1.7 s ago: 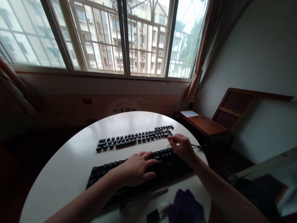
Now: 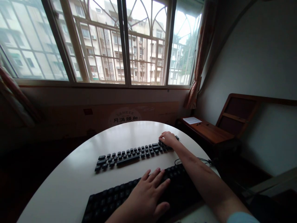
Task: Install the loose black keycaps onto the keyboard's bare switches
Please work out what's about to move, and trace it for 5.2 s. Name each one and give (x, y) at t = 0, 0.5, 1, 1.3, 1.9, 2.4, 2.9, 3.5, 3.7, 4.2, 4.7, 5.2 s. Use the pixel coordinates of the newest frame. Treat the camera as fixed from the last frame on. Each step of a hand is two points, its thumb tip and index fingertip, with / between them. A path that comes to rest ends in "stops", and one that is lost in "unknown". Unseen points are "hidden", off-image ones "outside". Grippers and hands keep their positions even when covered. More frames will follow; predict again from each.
black keycap: (161, 140) (160, 140) (160, 140) (161, 140) (160, 133) (178, 161) (171, 173) (171, 173) (172, 173) (175, 173) hidden hidden
right hand: (160, 139)/(159, 139) (160, 139)/(159, 139) (160, 139)/(160, 139) (160, 139)/(160, 140) (161, 131)/(160, 132) (181, 163)/(177, 161) (177, 181)/(173, 180) (177, 182)/(172, 181) (176, 182)/(172, 181) (188, 165)/(179, 160) (179, 147)/(173, 147) (166, 138)/(164, 137)

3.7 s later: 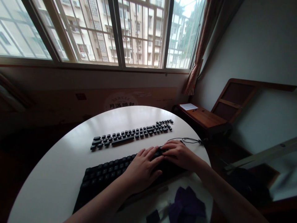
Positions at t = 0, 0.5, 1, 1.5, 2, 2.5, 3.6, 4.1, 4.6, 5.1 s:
black keycap: hidden hidden hidden (157, 123) (156, 125) (166, 134) (166, 153) stops
left hand: (160, 173)/(165, 157) (162, 168)/(166, 157) (162, 165)/(164, 160) (162, 167)/(166, 159) (163, 166)/(167, 160) (163, 164)/(166, 158) (162, 165)/(164, 152) (162, 166)/(164, 152) stops
right hand: (165, 158)/(162, 157) (177, 144)/(169, 139) (170, 129)/(165, 129) (159, 122)/(157, 121) (154, 122)/(156, 122) (167, 134)/(164, 133) (170, 156)/(165, 154) (170, 155)/(165, 155) (170, 156)/(166, 156) (171, 156)/(166, 153)

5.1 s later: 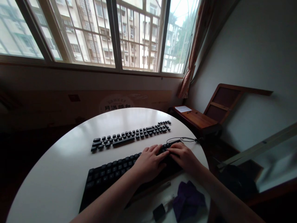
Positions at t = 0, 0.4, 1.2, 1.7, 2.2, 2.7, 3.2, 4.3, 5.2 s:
left hand: (165, 165)/(170, 152) (164, 163)/(167, 149) (163, 161)/(164, 148) stops
right hand: (172, 154)/(167, 151) (172, 153)/(168, 150) (172, 154)/(172, 153) (171, 155)/(169, 153) (171, 155)/(169, 154) (171, 155)/(169, 154) (172, 154)/(168, 154) (169, 127)/(167, 127) (160, 123)/(158, 123)

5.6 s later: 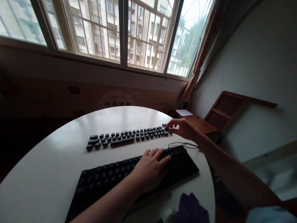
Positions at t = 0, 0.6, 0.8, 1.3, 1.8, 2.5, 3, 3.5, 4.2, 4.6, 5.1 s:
black keycap: (167, 128) (174, 157) (174, 157) (174, 156) (174, 157) (174, 158) (173, 157) (173, 157) hidden hidden hidden
black keycap: hidden hidden hidden hidden hidden hidden hidden hidden (163, 125) (176, 128) (182, 154)
right hand: (168, 131)/(167, 129) (176, 160)/(174, 161) (176, 160)/(174, 162) (176, 158)/(173, 162) (177, 159)/(174, 162) (185, 165)/(174, 159) (180, 167)/(174, 157) (176, 136)/(171, 132) (164, 125)/(162, 124) (176, 130)/(173, 127) (185, 156)/(179, 153)

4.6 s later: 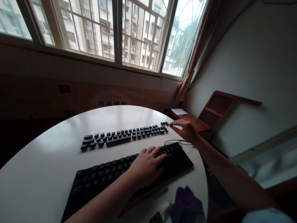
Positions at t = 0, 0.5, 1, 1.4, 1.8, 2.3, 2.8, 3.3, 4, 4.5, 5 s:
black keycap: (171, 126) (176, 150) (175, 151) (175, 152) (175, 152) (174, 152) (174, 152) (174, 153) (175, 153) (174, 151) (174, 150)
right hand: (172, 128)/(169, 125) (180, 153)/(175, 150) (178, 154)/(173, 152) (178, 154)/(174, 153) (177, 153)/(178, 140) (177, 154)/(173, 152) (176, 154)/(174, 151) (176, 154)/(174, 152) (176, 155)/(174, 153) (176, 154)/(175, 156) (180, 153)/(176, 153)

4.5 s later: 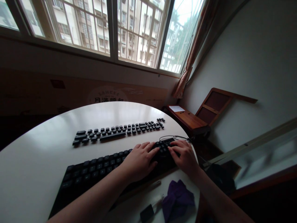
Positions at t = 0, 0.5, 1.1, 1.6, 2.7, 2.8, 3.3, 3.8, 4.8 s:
black keycap: hidden hidden (158, 120) (158, 120) (175, 144) (173, 144) (172, 146) (171, 145) (169, 145)
right hand: (170, 149)/(169, 152) (174, 149)/(170, 148) (167, 120)/(164, 118) (160, 121)/(157, 118) (176, 146)/(172, 144) (175, 147)/(171, 145) (174, 148)/(169, 147) (173, 153)/(168, 146) (173, 142)/(168, 134)

